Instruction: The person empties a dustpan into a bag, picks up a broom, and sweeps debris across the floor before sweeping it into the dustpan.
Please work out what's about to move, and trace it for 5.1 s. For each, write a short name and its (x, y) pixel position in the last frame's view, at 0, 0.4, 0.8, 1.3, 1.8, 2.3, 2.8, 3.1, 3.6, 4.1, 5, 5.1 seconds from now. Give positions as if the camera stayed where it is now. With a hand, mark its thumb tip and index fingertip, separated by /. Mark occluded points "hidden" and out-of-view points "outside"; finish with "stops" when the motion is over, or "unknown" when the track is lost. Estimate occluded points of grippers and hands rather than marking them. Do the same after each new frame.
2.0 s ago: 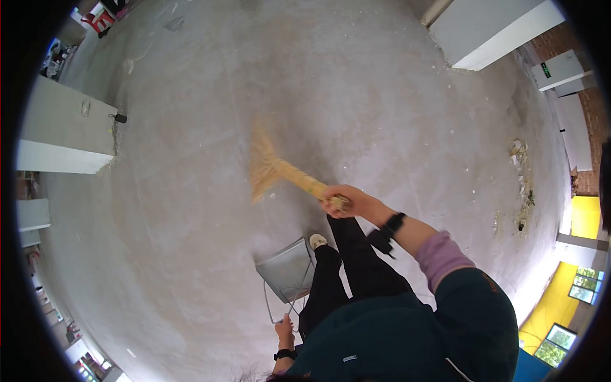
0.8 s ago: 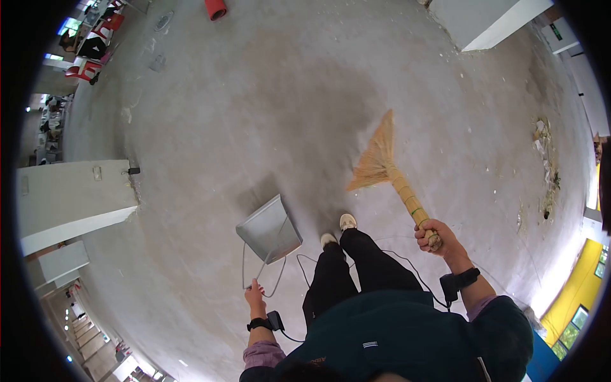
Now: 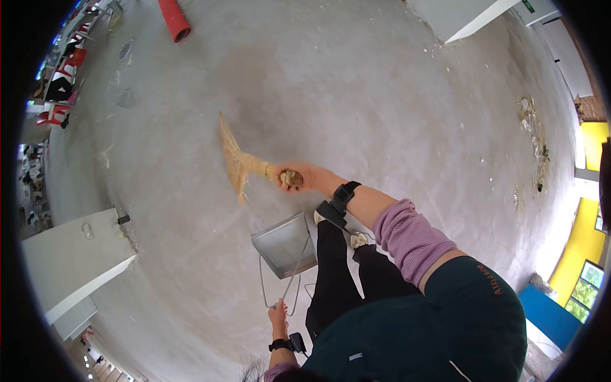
straw hand broom: (248, 162) (351, 143) (417, 155) (344, 79) (434, 104) (495, 135) (453, 107) (482, 141) (477, 115) (491, 156) (508, 157) (510, 160)
gray metal dustpan with wire handle: (284, 246) (284, 242) (284, 240) (297, 237) (294, 226) (323, 163) (355, 128) (355, 122) (352, 118) (351, 120) (443, 82) (454, 80)
left hand: (280, 298)/(284, 303) (273, 293)/(276, 298) (265, 284)/(268, 291) (261, 278)/(263, 285) (268, 264)/(267, 271) (276, 201)/(273, 212) (303, 137)/(298, 146) (307, 129)/(302, 137) (308, 128)/(302, 134) (308, 125)/(303, 129) (425, 59)/(417, 59) (439, 55)/(432, 53)
right hand: (277, 177)/(282, 180) (403, 185)/(391, 192) (445, 209)/(437, 212) (368, 119)/(367, 123) (456, 149)/(448, 152) (496, 178)/(493, 180) (465, 145)/(459, 147) (492, 188)/(485, 190) (479, 167)/(471, 165) (488, 197)/(481, 197) (504, 182)/(498, 181) (502, 183)/(498, 185)

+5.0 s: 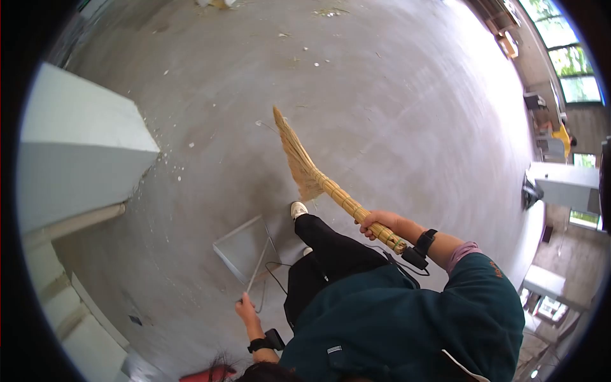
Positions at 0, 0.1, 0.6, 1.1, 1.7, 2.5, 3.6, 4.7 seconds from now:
straw hand broom: (323, 181) (325, 171) (372, 229) (337, 222) (329, 119) (376, 187) (416, 161) hidden
gray metal dustpan with wire handle: (246, 250) (236, 233) (227, 157) (246, 148) (245, 143) (251, 137) (268, 104) hidden
left hand: (243, 293)/(248, 301) (227, 275)/(231, 285) (188, 181)/(185, 196) (197, 149)/(191, 161) (199, 143)/(194, 156) (199, 146)/(195, 157) (210, 100)/(205, 112) unknown
right hand: (364, 225)/(361, 223) (366, 227)/(365, 222) (362, 260)/(362, 263) (319, 202)/(317, 204) (323, 135)/(317, 140) (359, 180)/(358, 182) (400, 168)/(399, 170) unknown

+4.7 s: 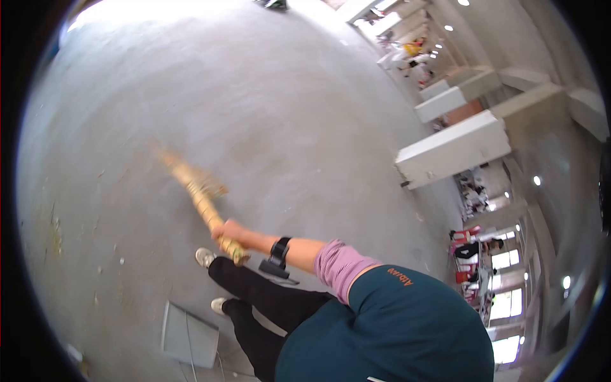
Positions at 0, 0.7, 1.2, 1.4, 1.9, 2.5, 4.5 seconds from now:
straw hand broom: hidden (147, 205) (146, 152) (175, 118) (155, 141) (104, 210) (210, 312)
gray metal dustpan with wire handle: hidden (153, 326) (149, 320) (145, 318) (147, 315) (151, 329) (136, 368)

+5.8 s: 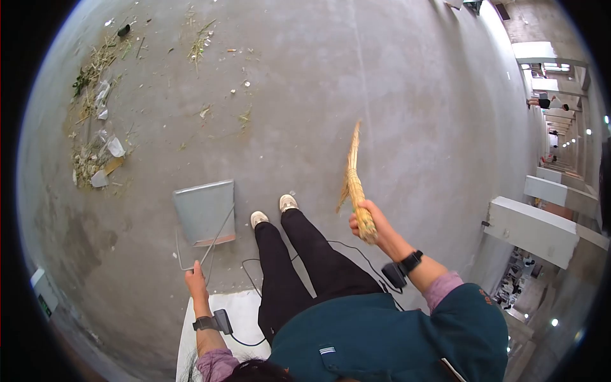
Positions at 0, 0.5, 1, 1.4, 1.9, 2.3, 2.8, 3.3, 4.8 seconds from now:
straw hand broom: (354, 183) (266, 138) (333, 125) (246, 125) (224, 153) (163, 168) (201, 188) (166, 160) (238, 45)
gray metal dustpan with wire handle: (206, 213) (209, 213) (206, 216) (200, 221) (178, 237) (179, 238) (175, 242) (182, 234) (175, 177)
left hand: (196, 262)/(200, 272) (198, 263)/(202, 273) (203, 267)/(208, 277) (200, 269)/(206, 275) (192, 269)/(198, 277) (195, 269)/(201, 276) (193, 270)/(199, 277) (196, 269)/(202, 276) (176, 222)/(181, 233)
right hand: (361, 203)/(356, 209) (267, 154)/(262, 165) (341, 155)/(340, 158) (257, 151)/(261, 154) (249, 175)/(254, 182) (196, 177)/(198, 183) (204, 186)/(208, 193) (204, 171)/(205, 179) (253, 72)/(260, 76)

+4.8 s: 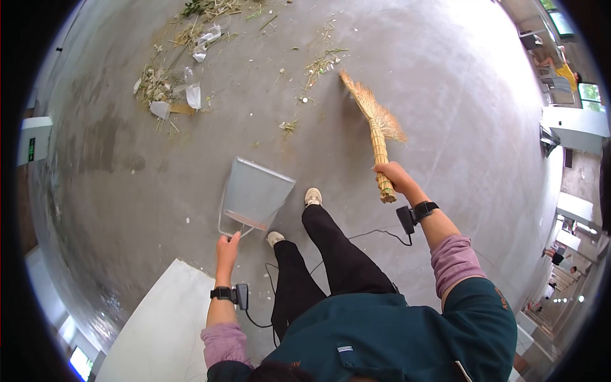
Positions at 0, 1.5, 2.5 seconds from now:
straw hand broom: (377, 134) (278, 201) (190, 101)
gray metal dustpan with wire handle: (256, 195) (208, 205) (129, 187)
left hand: (238, 234)/(235, 241) (219, 227)/(218, 231) (127, 208)/(132, 216)
right hand: (376, 169)/(377, 173) (323, 245)/(333, 243) (199, 133)/(207, 136)

